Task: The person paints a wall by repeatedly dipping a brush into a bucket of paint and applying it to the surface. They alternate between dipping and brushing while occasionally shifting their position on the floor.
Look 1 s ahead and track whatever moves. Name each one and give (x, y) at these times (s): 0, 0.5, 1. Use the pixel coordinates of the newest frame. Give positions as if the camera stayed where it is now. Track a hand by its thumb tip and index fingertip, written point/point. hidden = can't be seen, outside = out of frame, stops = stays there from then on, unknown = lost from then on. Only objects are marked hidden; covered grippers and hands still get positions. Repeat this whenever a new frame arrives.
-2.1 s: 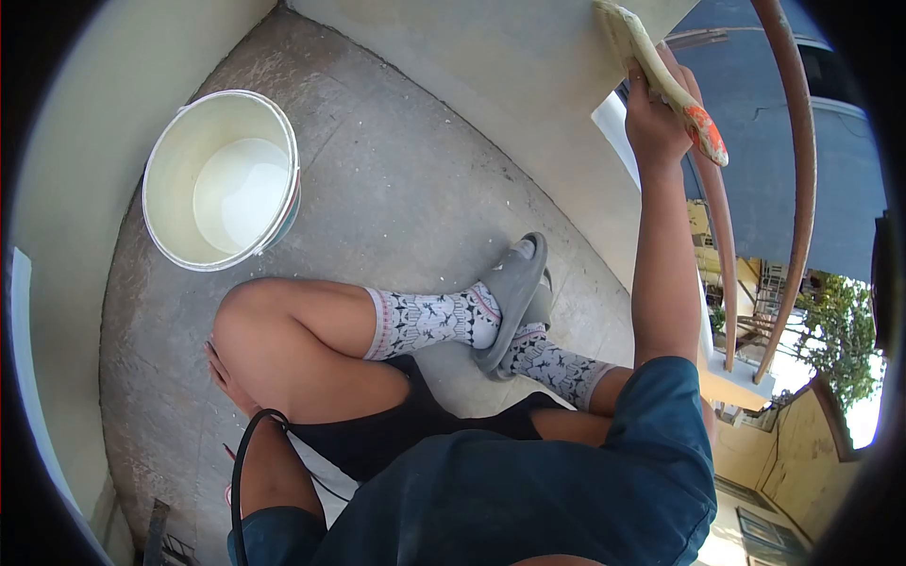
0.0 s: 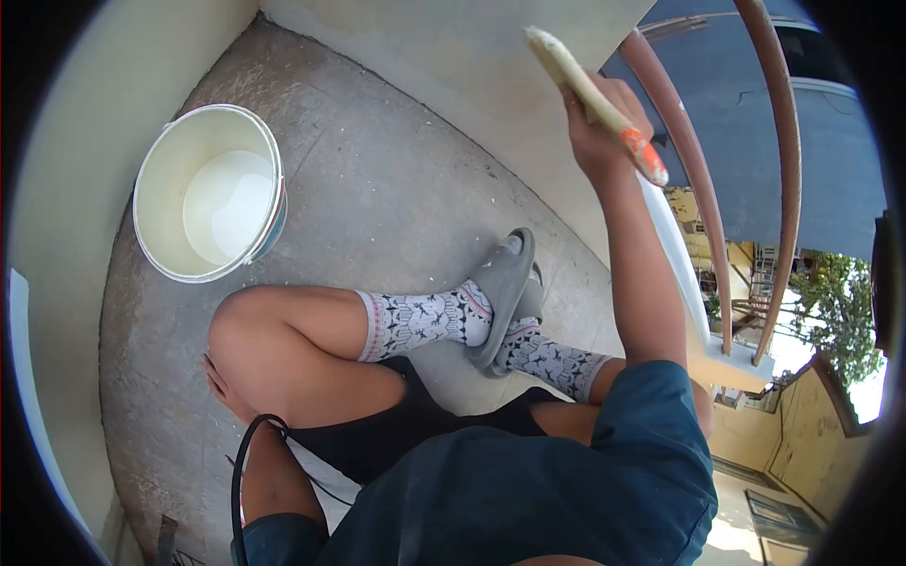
paint brush with orange-tipped handle: (596, 103) (601, 120) (573, 100)
right hand: (550, 107)/(553, 95) (573, 103)/(583, 92) (534, 85)/(543, 70)

